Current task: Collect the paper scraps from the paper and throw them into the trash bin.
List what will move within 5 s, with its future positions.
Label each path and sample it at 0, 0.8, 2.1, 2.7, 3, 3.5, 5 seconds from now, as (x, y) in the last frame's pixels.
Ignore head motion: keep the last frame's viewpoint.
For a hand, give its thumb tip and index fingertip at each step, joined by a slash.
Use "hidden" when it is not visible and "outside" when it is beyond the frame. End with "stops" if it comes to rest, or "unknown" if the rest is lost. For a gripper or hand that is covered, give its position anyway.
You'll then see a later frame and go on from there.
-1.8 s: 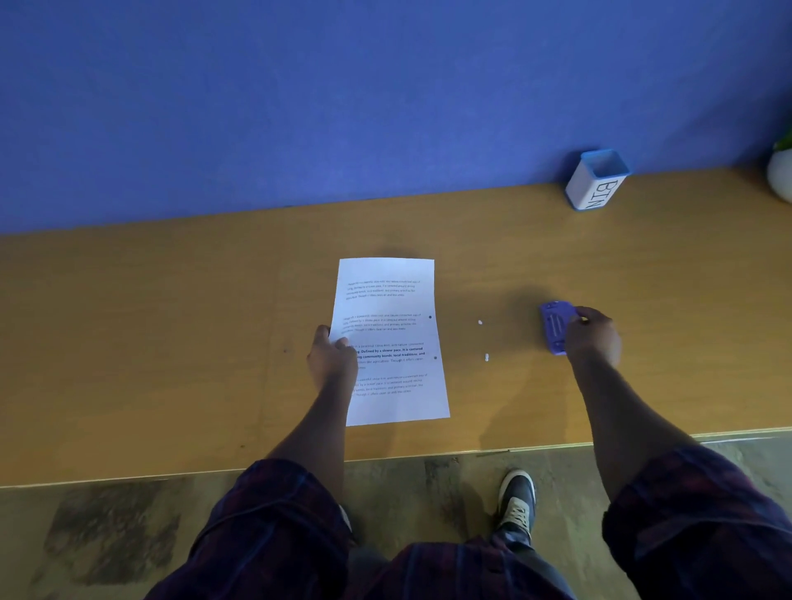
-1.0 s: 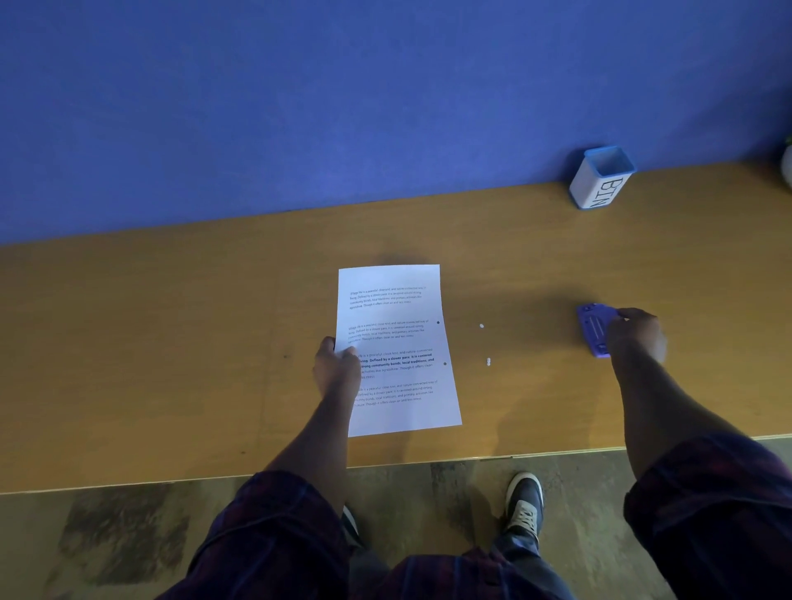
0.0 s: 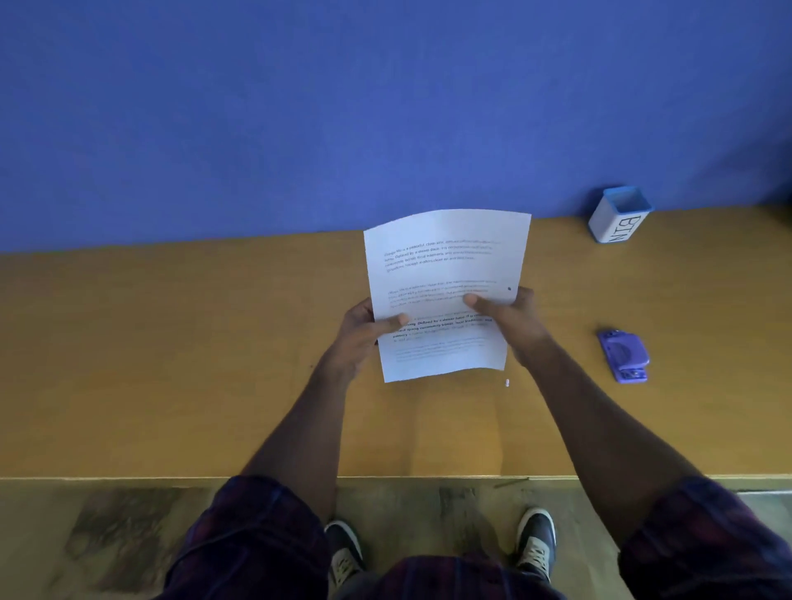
printed white paper sheet: (443, 294) (438, 319) (363, 299) (348, 288) stops
left hand: (410, 318)/(407, 301) (410, 340)/(404, 325) (322, 351)/(329, 343) (303, 328)/(309, 328) (298, 335)/(308, 327) (299, 335)/(311, 328) (465, 372)/(466, 377)
right hand: (466, 299)/(468, 286) (465, 340)/(465, 330) (411, 337)/(409, 342) (398, 325)/(394, 320) (394, 327)/(393, 323) (396, 325)/(393, 319) (527, 387)/(519, 384)

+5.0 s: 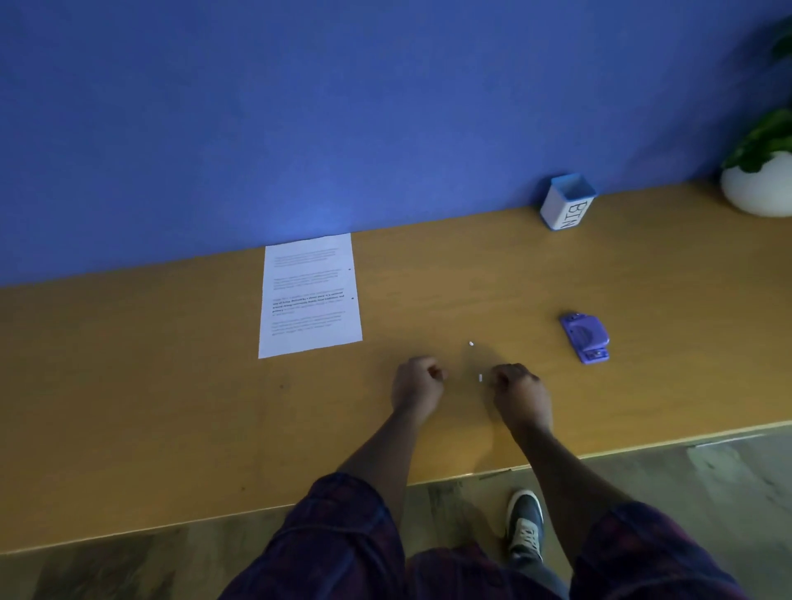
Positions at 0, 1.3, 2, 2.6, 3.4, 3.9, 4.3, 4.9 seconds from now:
left hand: (439, 374)/(441, 379) (481, 377)/(480, 377) (471, 380)/(478, 380) (465, 371)/(466, 375) (483, 315)/(482, 315) (485, 334)/(483, 335) (513, 280)/(510, 280) (559, 196)/(561, 195)
right hand: (500, 381)/(493, 379) (495, 380)/(485, 378) (492, 379)/(484, 375) (489, 383)/(482, 373) (508, 328)/(505, 326) (496, 364)/(493, 360) (525, 301)/(517, 294) (592, 193)/(589, 191)

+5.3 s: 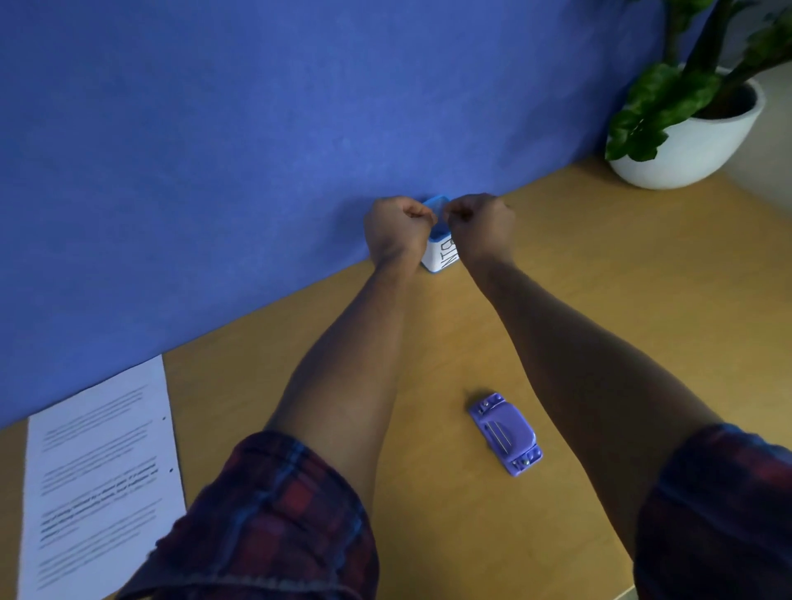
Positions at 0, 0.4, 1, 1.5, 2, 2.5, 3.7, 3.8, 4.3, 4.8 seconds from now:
left hand: (430, 216)/(430, 215) (415, 216)/(422, 218) (407, 254)/(403, 268) (342, 486)/(348, 479) (348, 510)/(344, 495) (352, 513)/(344, 497) (352, 503)/(361, 498) (349, 502)/(360, 500) (346, 471)/(347, 479) (362, 324)/(362, 325)
right hand: (457, 215)/(448, 210) (469, 220)/(456, 228) (438, 287)/(438, 290) (404, 531)/(388, 530) (370, 560)/(366, 542) (386, 570)/(383, 565) (388, 520)/(386, 522) (387, 519)/(385, 522) (394, 493)/(388, 506) (437, 331)/(425, 324)

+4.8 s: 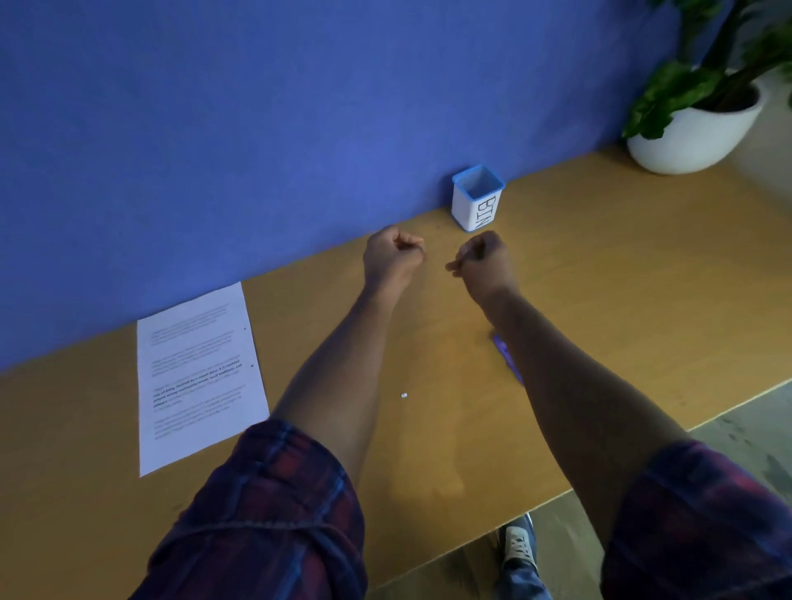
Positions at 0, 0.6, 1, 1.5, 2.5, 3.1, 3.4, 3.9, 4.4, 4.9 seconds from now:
left hand: (419, 249)/(419, 250) (457, 183)/(469, 184) (458, 183)/(462, 188) (465, 189)/(466, 195) (410, 415)/(404, 399) (403, 408)/(402, 400) (394, 405)/(398, 400) (391, 404)/(391, 408) (389, 396)/(385, 401) (400, 401)/(393, 402)
right hand: (475, 262)/(467, 254) (514, 164)/(512, 163) (495, 173)/(484, 169) (489, 176)/(483, 177) (431, 405)/(411, 402) (414, 400)/(402, 397) (414, 401)/(408, 404) (405, 414)/(413, 419) (418, 406)/(415, 393) (417, 400)/(408, 399)

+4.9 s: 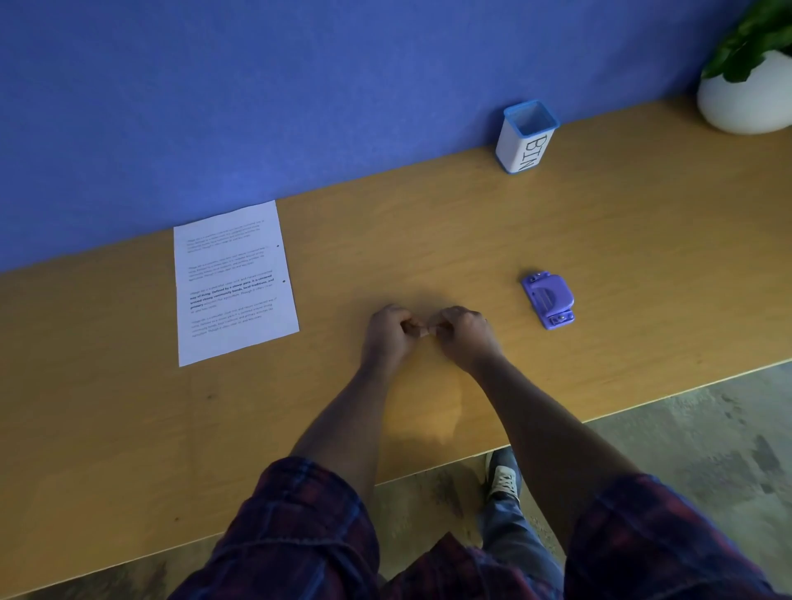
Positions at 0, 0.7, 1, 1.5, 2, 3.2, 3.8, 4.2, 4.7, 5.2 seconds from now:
left hand: (425, 330)/(417, 330) (413, 333)/(414, 327) (403, 323)/(407, 324) (409, 326)/(408, 323) (412, 334)/(412, 326) (407, 332)/(413, 326) (425, 322)/(422, 315) (477, 216)/(466, 202) (527, 108)/(518, 98) (511, 107)/(519, 98)
right hand: (441, 330)/(432, 329) (443, 335)/(432, 333) (446, 335)/(430, 334) (428, 340)/(423, 327) (454, 323)/(449, 322) (423, 337)/(426, 328) (440, 325)/(439, 320) (477, 212)/(474, 202) (536, 101)/(534, 99) (549, 109)/(543, 110)

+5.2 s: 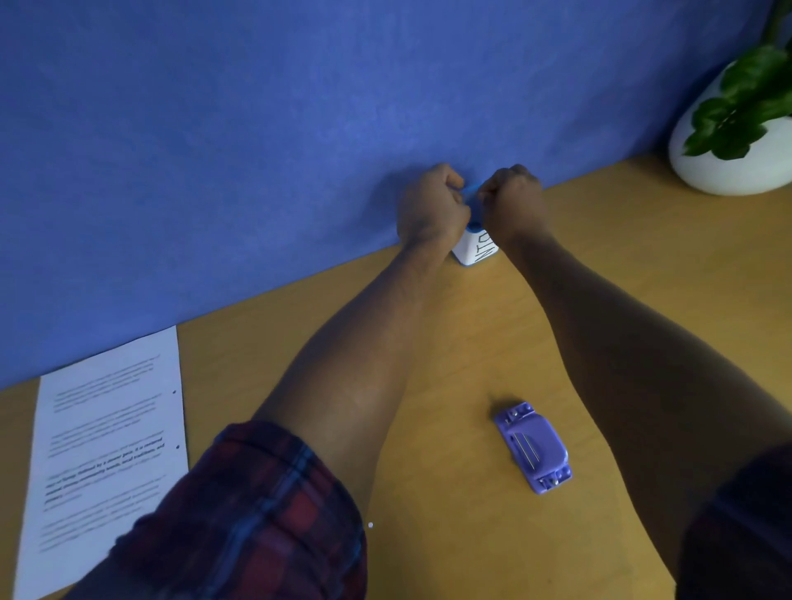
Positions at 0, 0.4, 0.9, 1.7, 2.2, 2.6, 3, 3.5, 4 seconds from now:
left hand: (450, 201)/(459, 188) (453, 211)/(463, 214) (402, 365)/(404, 363) (360, 531)/(357, 529) (350, 533)/(352, 536) (353, 517)/(345, 523) (383, 388)/(379, 390) (449, 261)/(458, 236) (466, 280)/(472, 225)
right hand: (498, 196)/(492, 196) (487, 210)/(478, 206) (426, 369)/(414, 366) (378, 528)/(365, 523) (377, 545)/(378, 537) (384, 522)/(379, 495) (449, 396)/(432, 391) (505, 232)/(496, 228) (506, 214)/(494, 205)

